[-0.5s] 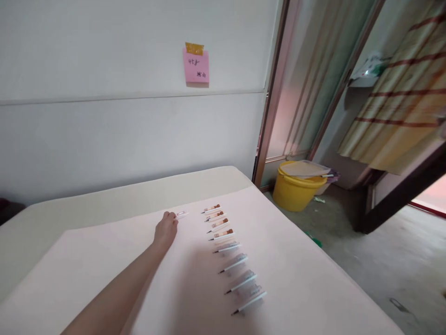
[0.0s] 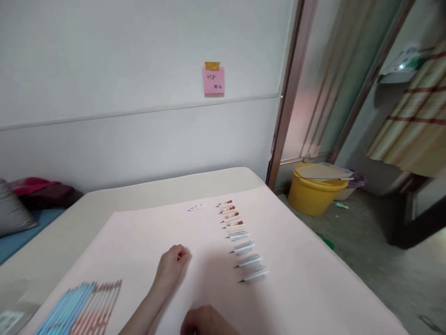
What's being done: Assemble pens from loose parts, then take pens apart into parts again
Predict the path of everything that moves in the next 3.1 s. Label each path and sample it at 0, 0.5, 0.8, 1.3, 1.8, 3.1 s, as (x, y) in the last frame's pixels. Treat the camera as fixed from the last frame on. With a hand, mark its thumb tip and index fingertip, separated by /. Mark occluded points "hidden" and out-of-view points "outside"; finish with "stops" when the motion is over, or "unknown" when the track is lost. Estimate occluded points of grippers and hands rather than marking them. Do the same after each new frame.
pink patterned pen: (112, 306) (112, 306) (112, 309) (111, 314) (150, 299) (189, 290)
left hand: (184, 254)/(184, 260) (157, 303)/(162, 306) (97, 310)/(104, 309) (110, 303)/(113, 304) (136, 296)/(138, 294) (182, 276)/(179, 287)
right hand: outside/(181, 333) (187, 330)/(184, 333) (183, 329)/(184, 334) (189, 327)/(188, 332) (188, 328)/(186, 333) (185, 293)/(185, 312)

